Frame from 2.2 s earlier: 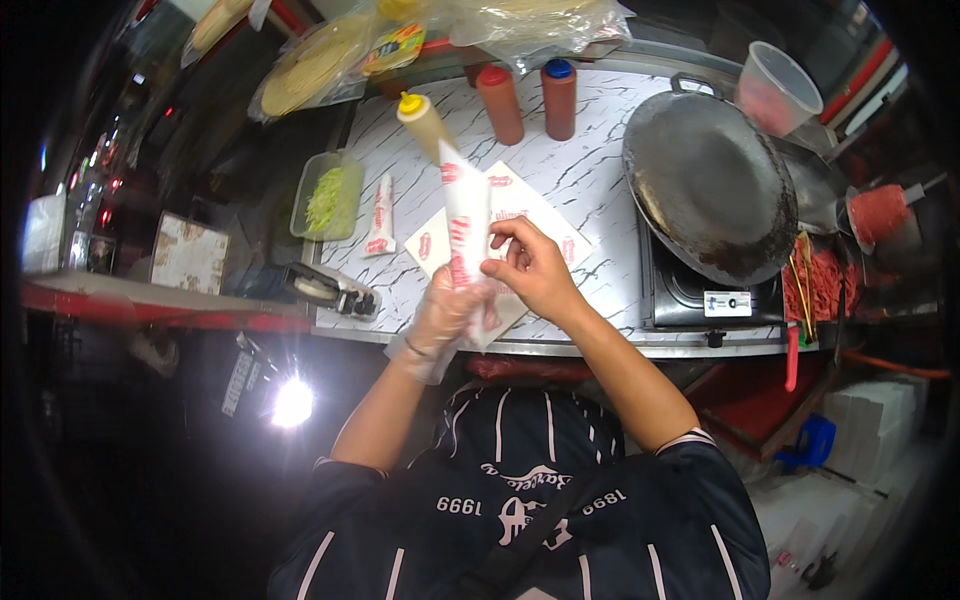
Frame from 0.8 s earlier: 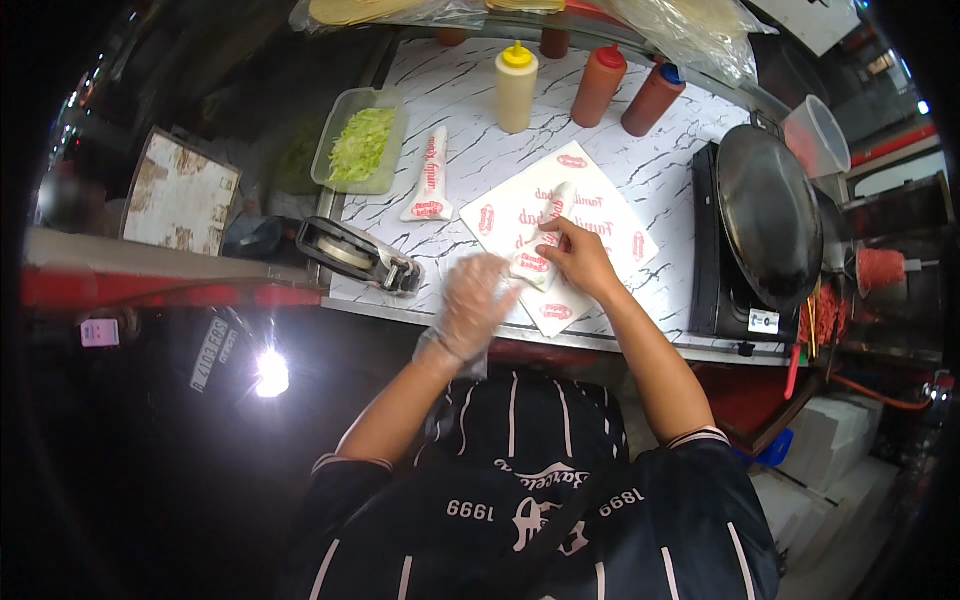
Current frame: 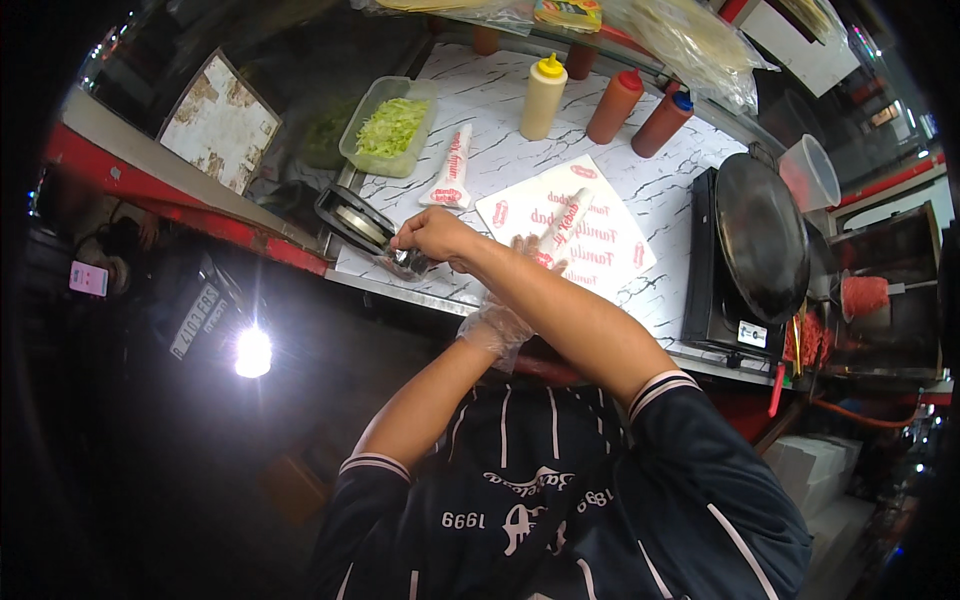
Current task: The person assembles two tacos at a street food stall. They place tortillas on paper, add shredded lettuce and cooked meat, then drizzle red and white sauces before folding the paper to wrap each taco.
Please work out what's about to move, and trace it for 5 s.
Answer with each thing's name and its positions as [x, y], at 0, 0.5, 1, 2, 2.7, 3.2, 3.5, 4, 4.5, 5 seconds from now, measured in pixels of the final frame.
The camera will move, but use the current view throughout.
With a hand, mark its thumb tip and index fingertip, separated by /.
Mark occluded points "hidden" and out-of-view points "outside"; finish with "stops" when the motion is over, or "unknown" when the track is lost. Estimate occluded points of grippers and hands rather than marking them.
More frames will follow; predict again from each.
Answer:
paper-wrapped kebab roll: [561, 231] [561, 231] [558, 225] [463, 167] stops
small round tortilla: hidden hidden hidden hidden hidden [546, 50] [580, 237] stops
gold metal tongs: [797, 342] [797, 342] [797, 342] [797, 342] [797, 342] [827, 360] [774, 304] [628, 291] [636, 306] [814, 355]
handful of shredded lettuce: hidden hidden hidden hidden hidden hidden hidden hidden [385, 102] [570, 235]
left hand: [565, 307]/[568, 262] [566, 306]/[561, 260] [562, 306]/[557, 254] [461, 7]/outside outside [465, 34]/[459, 41] [548, 209]/[536, 210] [381, 121]/[389, 115] [381, 102]/[383, 93] [556, 248]/[568, 223]
right hand: [389, 242]/[396, 250] [475, 252]/[475, 246] [548, 228]/[566, 218] [776, 397]/[783, 400] [784, 357]/[803, 345] [815, 381]/[827, 370] [750, 385]/[772, 358] [643, 347]/[658, 315] [652, 355]/[670, 322] [809, 376]/[819, 366]

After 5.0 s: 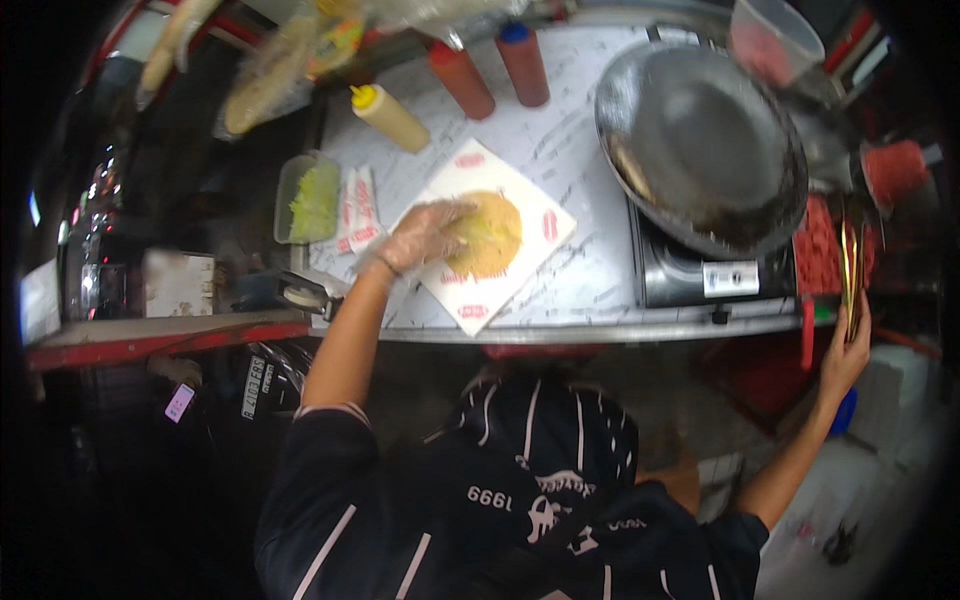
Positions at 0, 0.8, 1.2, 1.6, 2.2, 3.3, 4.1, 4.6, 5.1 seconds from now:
gold metal tongs: [852, 273] [832, 247] [810, 283] stops
red wooden drawer: hidden hidden [646, 331] [639, 330] [633, 413] hidden hidden hidden hidden
black smartphone: hidden hidden hidden hidden hidden [628, 411] [409, 415] [347, 414] [329, 415]
left hand: [468, 249]/[478, 217] [465, 197]/[470, 188] [421, 200]/[419, 173] [424, 364]/[428, 347] [522, 442]/[523, 435] [627, 377]/[632, 354] [460, 504]/[463, 500] [381, 411]/[379, 401] [426, 458]/[424, 453]
right hand: [847, 308]/[860, 290] [841, 240]/[864, 219] [624, 355]/[624, 349] [639, 339]/[634, 335] [629, 431]/[625, 429] [655, 445]/[624, 381] [433, 459]/[402, 378] [355, 461]/[344, 379] [347, 464]/[326, 383]

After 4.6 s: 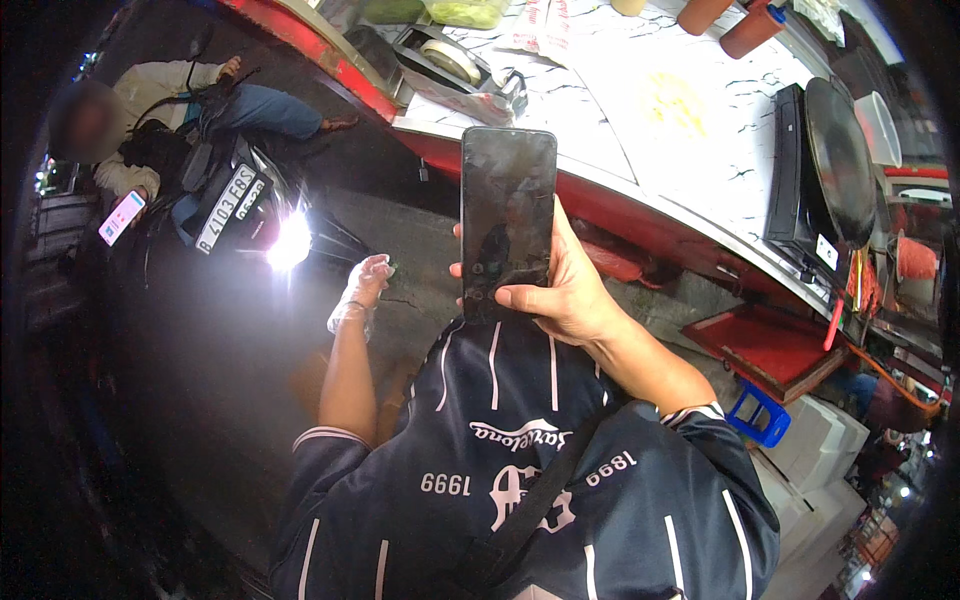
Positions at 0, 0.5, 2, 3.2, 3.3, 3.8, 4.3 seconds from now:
red wooden drawer: hidden hidden hidden hidden hidden [703, 250] [684, 292]
black smartphone: [507, 223] [485, 214] [544, 200] [712, 243] [724, 265] [743, 367] [755, 375]
left hand: [389, 270]/[386, 258] [411, 343]/[406, 336] [412, 316]/[414, 315] [565, 265]/[563, 261] [581, 280]/[568, 283] [698, 269]/[692, 263] [668, 318]/[657, 302]
right hand: [498, 302]/[509, 174] [496, 303]/[489, 165] [558, 265]/[543, 157] [699, 304]/[719, 211] [711, 325]/[736, 240] [727, 401]/[758, 345] [755, 397]/[763, 349]

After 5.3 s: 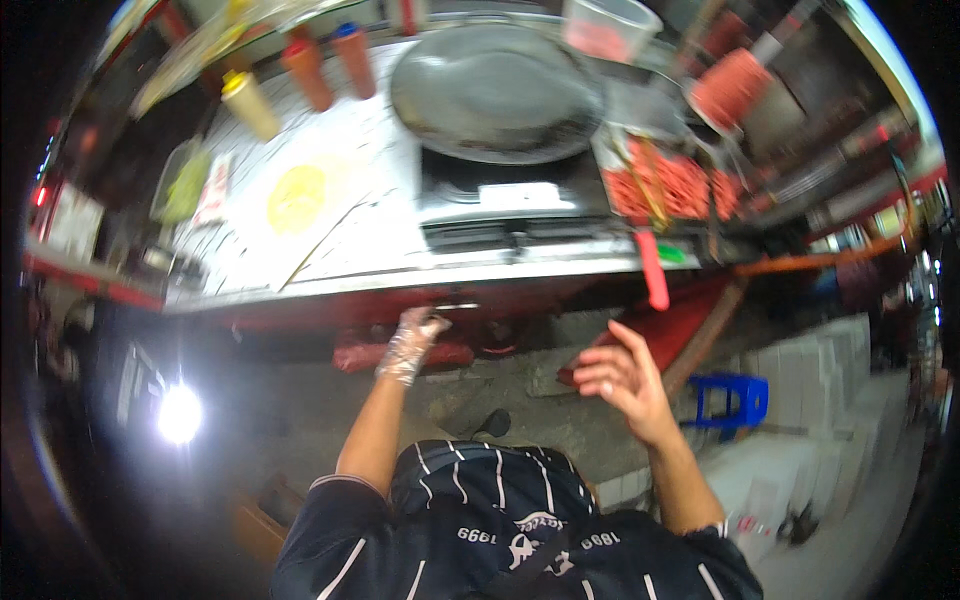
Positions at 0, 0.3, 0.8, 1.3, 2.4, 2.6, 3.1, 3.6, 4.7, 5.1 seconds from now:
gold metal tongs: [642, 180] [646, 176] [689, 166] [312, 201] [656, 107] [630, 98] [633, 102] [587, 89] [311, 168] [314, 163]
first portion of meat strips: hidden hidden hidden hidden hidden [588, 74] [588, 74] [572, 73] [295, 205] [302, 212]
left hand: [450, 324]/[437, 312] [351, 336]/[361, 323] [272, 227]/[272, 223] [307, 238]/[307, 189] [263, 193]/[256, 151] [259, 176]/[252, 136] [253, 165]/[250, 130] [236, 198]/[229, 165] [296, 231]/[297, 196] [297, 233]/[297, 210]
right hand: [596, 384]/[609, 318] [662, 205]/[688, 189] [705, 213]/[722, 197] [365, 253]/[363, 225] [656, 141]/[662, 129] [630, 122]/[631, 116] [632, 114]/[633, 132] [596, 105]/[596, 109] [354, 156]/[349, 154] [365, 178]/[353, 163]

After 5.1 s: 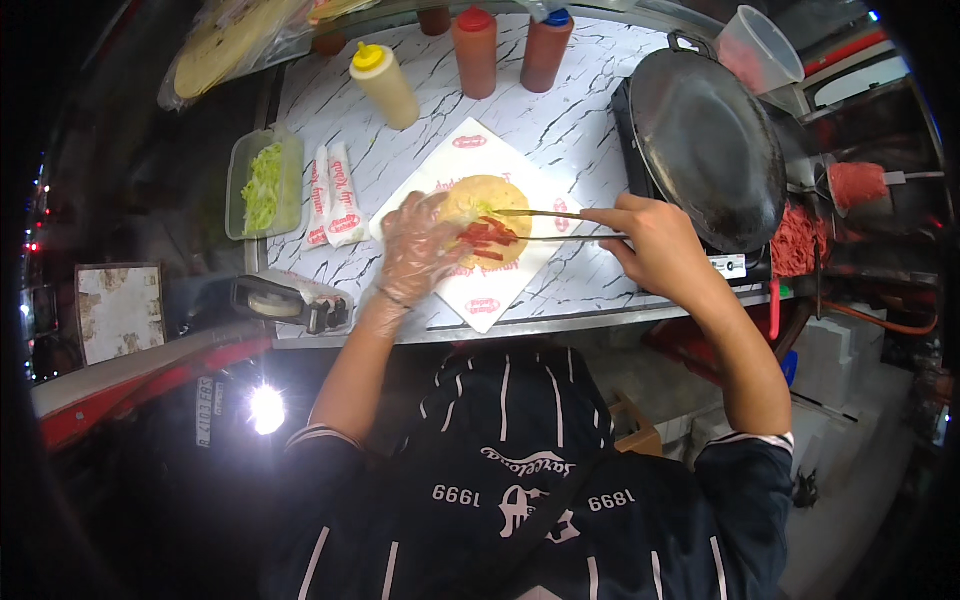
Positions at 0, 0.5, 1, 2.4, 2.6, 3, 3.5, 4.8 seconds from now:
gold metal tongs: [562, 225] [811, 188] [747, 121] [831, 242] [812, 254] [790, 230] [781, 254] [781, 254]
second portion of meat strips: hidden hidden [710, 86] [491, 231] stops
blue-capped dark sauce bottle: [545, 51] [545, 51] [545, 51] [545, 51] [545, 51] [545, 51] [552, 55] [555, 77]
left hand: [464, 254]/[460, 226] [412, 224]/[398, 182] [413, 171]/[401, 122] [455, 245]/[451, 207] [399, 246]/[406, 217] [391, 257]/[403, 224] [410, 262]/[415, 220] [415, 264]/[414, 226]
right hand: [612, 243]/[592, 219] [810, 210]/[804, 206] [757, 138]/[751, 141] [818, 292]/[829, 280] [810, 280]/[819, 275] [796, 255]/[814, 250] [532, 89]/[560, 69] [573, 67]/[551, 72]

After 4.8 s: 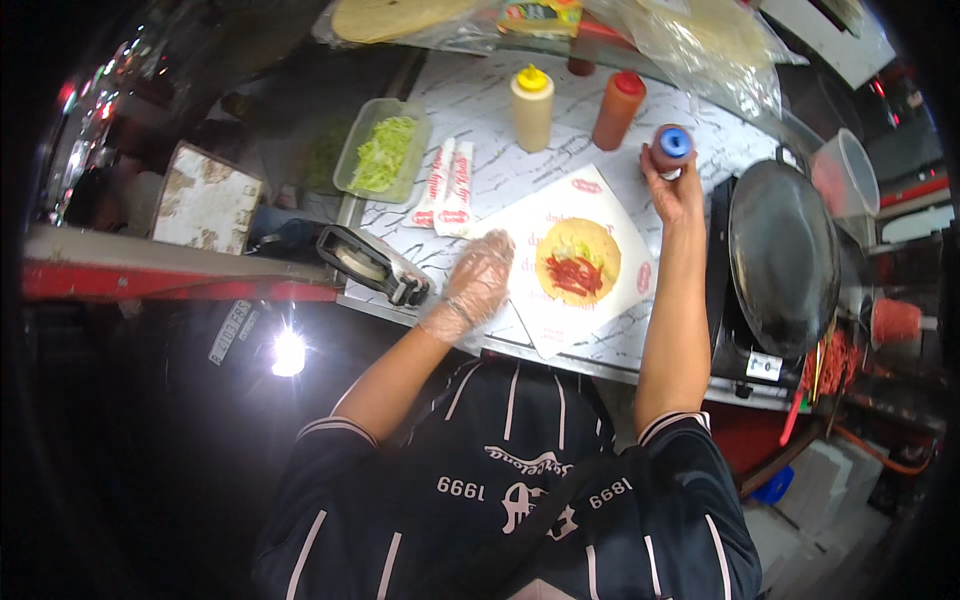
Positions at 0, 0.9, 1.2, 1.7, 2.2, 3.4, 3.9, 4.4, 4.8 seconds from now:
red-capped chili sauce bottle: [617, 109] [605, 169] [694, 274] [675, 269] [685, 262] [681, 278] [618, 147] [624, 106] [624, 106]
yellow-capped mayonnaise bottle: [531, 109] [531, 109] [531, 109] [531, 109] [531, 109] [531, 109] [531, 109] [531, 109] [555, 159]
right hand: [689, 148]/[667, 145] [614, 201]/[628, 185] [708, 263]/[728, 232] [692, 270]/[715, 249] [702, 266]/[725, 248] [691, 278]/[726, 256] [647, 131]/[636, 124] [601, 126]/[607, 124] [560, 208]/[588, 179]

